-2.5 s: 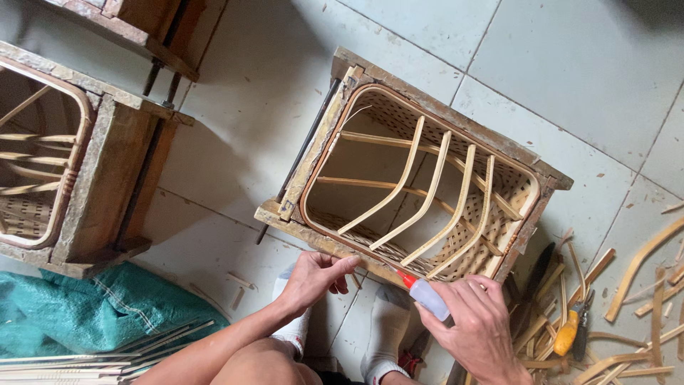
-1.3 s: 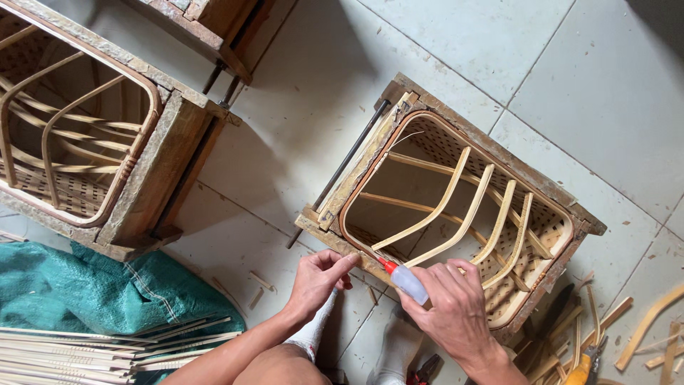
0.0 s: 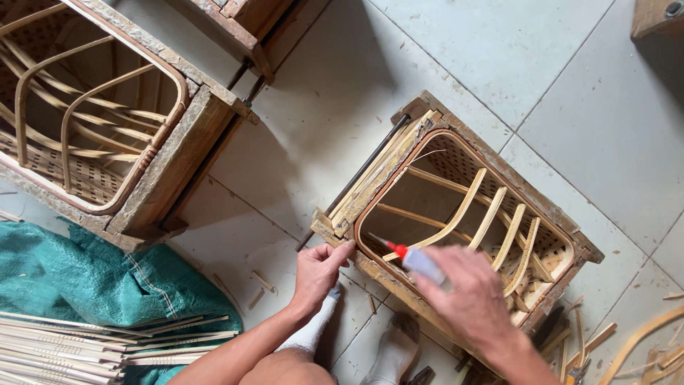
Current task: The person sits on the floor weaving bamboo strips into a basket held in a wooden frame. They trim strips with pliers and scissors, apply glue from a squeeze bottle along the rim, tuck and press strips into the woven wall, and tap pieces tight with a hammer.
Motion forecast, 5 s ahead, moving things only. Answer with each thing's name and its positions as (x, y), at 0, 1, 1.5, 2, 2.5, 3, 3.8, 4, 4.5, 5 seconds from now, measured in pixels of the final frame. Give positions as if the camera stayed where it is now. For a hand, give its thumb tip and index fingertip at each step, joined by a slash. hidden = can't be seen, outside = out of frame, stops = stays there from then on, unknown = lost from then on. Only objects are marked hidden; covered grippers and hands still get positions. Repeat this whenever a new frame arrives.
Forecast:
wooden frame holding a woven bamboo basket: (460, 230) (456, 236) (450, 236) (444, 235) (440, 236) (438, 240) (441, 239) (441, 239) (439, 239) (430, 237)
glue squeeze bottle with red nozzle: (420, 263) (400, 187) (427, 165) (433, 153) (445, 137) (460, 124) (494, 182) (492, 179) (492, 181) (516, 207)
left hand: (348, 243)/(342, 265) (352, 243)/(343, 269) (348, 246)/(339, 270) (346, 247)/(338, 272) (343, 248)/(335, 272) (339, 249)/(333, 274) (337, 249)/(330, 272) (337, 250)/(330, 273) (335, 250)/(327, 273) (328, 250)/(322, 272)
right hand: (413, 278)/(421, 251) (418, 187)/(405, 170) (449, 158)/(435, 144) (451, 147)/(439, 134) (462, 127)/(452, 118) (476, 116)/(466, 108) (488, 197)/(504, 174) (486, 190)/(501, 167) (492, 193)/(506, 175) (509, 220)/(528, 200)

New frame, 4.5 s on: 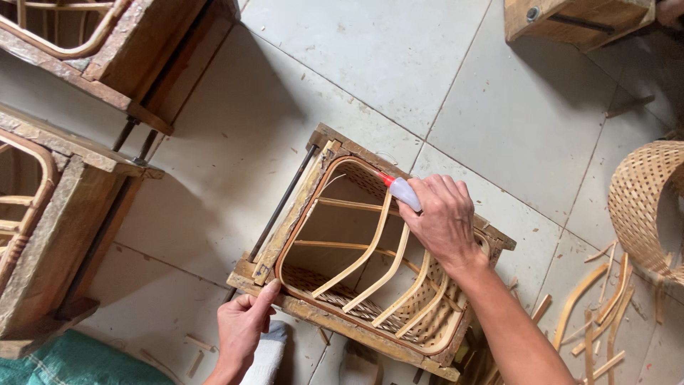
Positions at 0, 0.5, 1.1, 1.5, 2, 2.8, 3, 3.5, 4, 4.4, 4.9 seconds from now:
wooden frame holding a woven bamboo basket: (372, 252) (370, 252) (371, 251) (374, 253) (378, 255) (377, 252) (379, 254) (383, 256) (386, 256) stops
glue squeeze bottle with red nozzle: (402, 191) (428, 210) (465, 238) (491, 257) (456, 336) (465, 307) (460, 344) (440, 364) outside outside outside
left hand: (272, 287)/(269, 312) (265, 289)/(263, 312) (253, 289)/(251, 311) (245, 289)/(241, 311) (234, 288)/(232, 313) (233, 288)/(229, 313) (233, 287)/(230, 309) (238, 284)/(236, 307) (241, 283)/(236, 307) (243, 285)/(243, 301) (246, 285)/(247, 301)
right hand: (404, 202)/(411, 184) (426, 223)/(436, 202) (461, 250)/(474, 228) (487, 267)/(498, 250) (462, 342)/(448, 333) (471, 309)/(457, 307) (464, 349)/(448, 340) (446, 367)/(433, 366) outside outside/(453, 376) outside/(447, 372)

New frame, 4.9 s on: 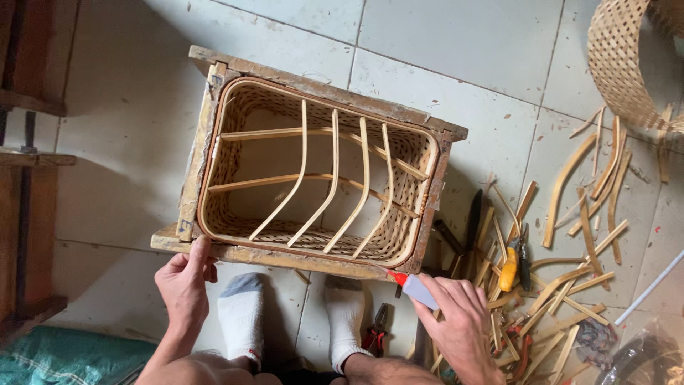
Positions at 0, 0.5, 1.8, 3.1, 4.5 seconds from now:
wooden frame holding a woven bamboo basket: (317, 172) (316, 171) (316, 175) (316, 175) (284, 122)
glue squeeze bottle with red nozzle: (418, 290) (400, 285) (423, 267) (472, 155) (466, 147)
left hand: (201, 243)/(208, 258) (207, 240)/(215, 257) (190, 248)/(201, 263) (180, 45)/(202, 88) (42, 102)/(102, 89)
right hand: (414, 302)/(424, 275) (398, 296)/(404, 269) (417, 278)/(418, 267) (464, 157)/(472, 155) (417, 249)/(397, 228)

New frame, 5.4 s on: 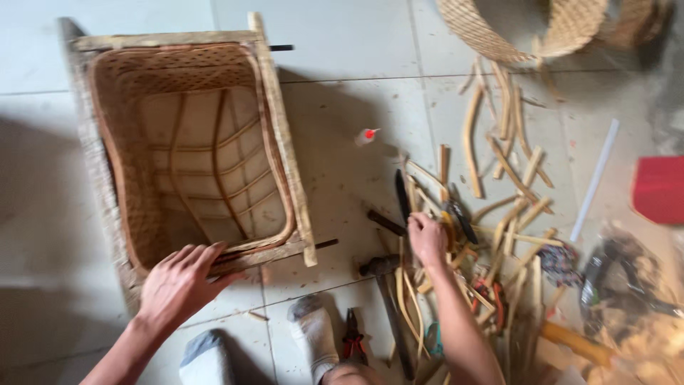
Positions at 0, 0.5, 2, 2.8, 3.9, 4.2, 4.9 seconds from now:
wooden frame holding a woven bamboo basket: (190, 158) (204, 174) (204, 163) (186, 170) (180, 169) (192, 168) (212, 174)
dark-bladed knife with long wooden handle: (406, 214) (432, 213) (270, 301) (260, 309) (154, 152) (124, 126) (227, 21)
left hand: (241, 280)/(221, 243) (250, 285)/(230, 260) (154, 280)/(154, 255) (192, 268)/(153, 237) (187, 250)/(134, 227) (189, 239)/(135, 213) (157, 177)/(127, 159)
right hand: (410, 217)/(412, 212) (419, 216)/(423, 213) (249, 318)/(234, 281) (233, 325)/(219, 286) (141, 185)/(152, 174) (128, 159)/(133, 150) (164, 46)/(175, 46)

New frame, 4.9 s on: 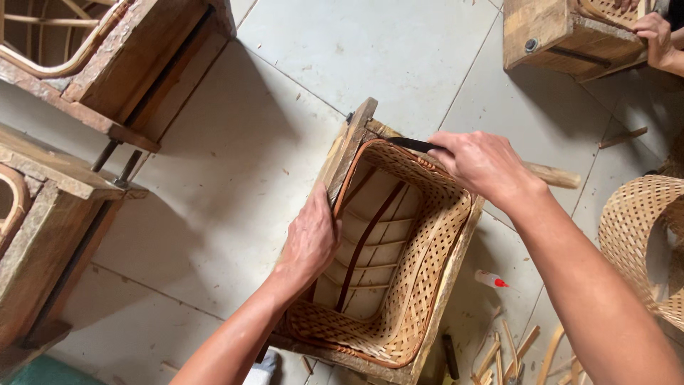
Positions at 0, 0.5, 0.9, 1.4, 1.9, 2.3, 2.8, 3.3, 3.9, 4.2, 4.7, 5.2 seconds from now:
wooden frame holding a woven bamboo basket: (374, 248) (371, 250) (372, 255) (364, 259) (362, 260) (362, 261) (364, 262) (372, 254) (372, 248) (370, 248) (381, 247) (377, 247)
dark-bladed knife with long wooden handle: (479, 160) (475, 116) (539, 189) (571, 219) (549, 199) (538, 200) (544, 179) (513, 343) (487, 334) (527, 359) outside (469, 381)
left hand: (330, 216)/(317, 185) (331, 219)/(313, 182) (349, 211)/(319, 164) (425, 200)/(417, 147) (423, 192)/(408, 150) (404, 191)/(386, 154) (416, 189)/(398, 147) (435, 228)/(429, 206) (442, 287)/(429, 256) (447, 322)/(423, 256) (402, 318)/(399, 272) (294, 352)/(307, 327)
right hand: (432, 154)/(431, 151) (427, 135)/(431, 137) (481, 180)/(481, 174) (502, 208)/(503, 213) (502, 199)/(503, 207) (479, 189)/(472, 183) (481, 180)/(477, 181) (469, 293)/(461, 297) (457, 287)/(451, 291) (490, 313)/(483, 314) outside (449, 363)/(476, 352)

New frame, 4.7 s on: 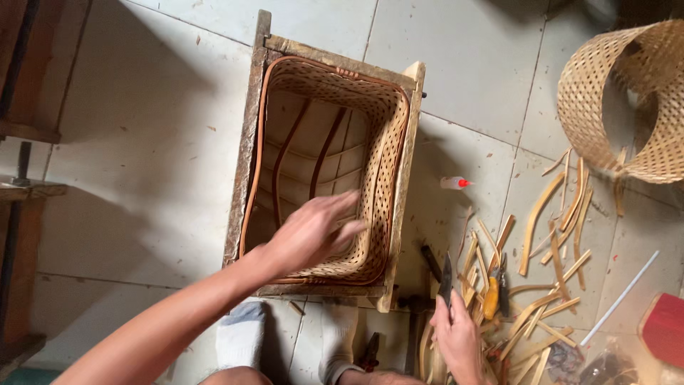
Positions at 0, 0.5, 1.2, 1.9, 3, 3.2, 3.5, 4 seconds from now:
wooden frame holding a woven bamboo basket: (325, 171) (323, 173) (290, 171) (325, 168) (328, 167) (328, 166) (326, 164) (327, 159)
dark-bladed knife with long wooden handle: (446, 310) (447, 275) (410, 216) stops
green-handled scissors: hidden hidden outside (456, 374) (371, 288) (381, 291) (353, 270) (342, 269)
yellow utility knife: (492, 297) (492, 297) (492, 297) (475, 268) (468, 249) stops
left hand: (360, 232)/(352, 192) (266, 294)/(271, 268) (244, 293)/(244, 270) (265, 288)/(278, 261) (268, 288)/(282, 263) (267, 285)/(282, 261) (265, 285)/(264, 258) (256, 284)/(257, 259)
right hand: (439, 303)/(447, 291) (434, 269)/(457, 252) (448, 381)/(453, 377) (378, 384)/(384, 362) (362, 294)/(386, 285) (366, 294)/(387, 284) (343, 291)/(363, 262) (333, 291)/(359, 269)

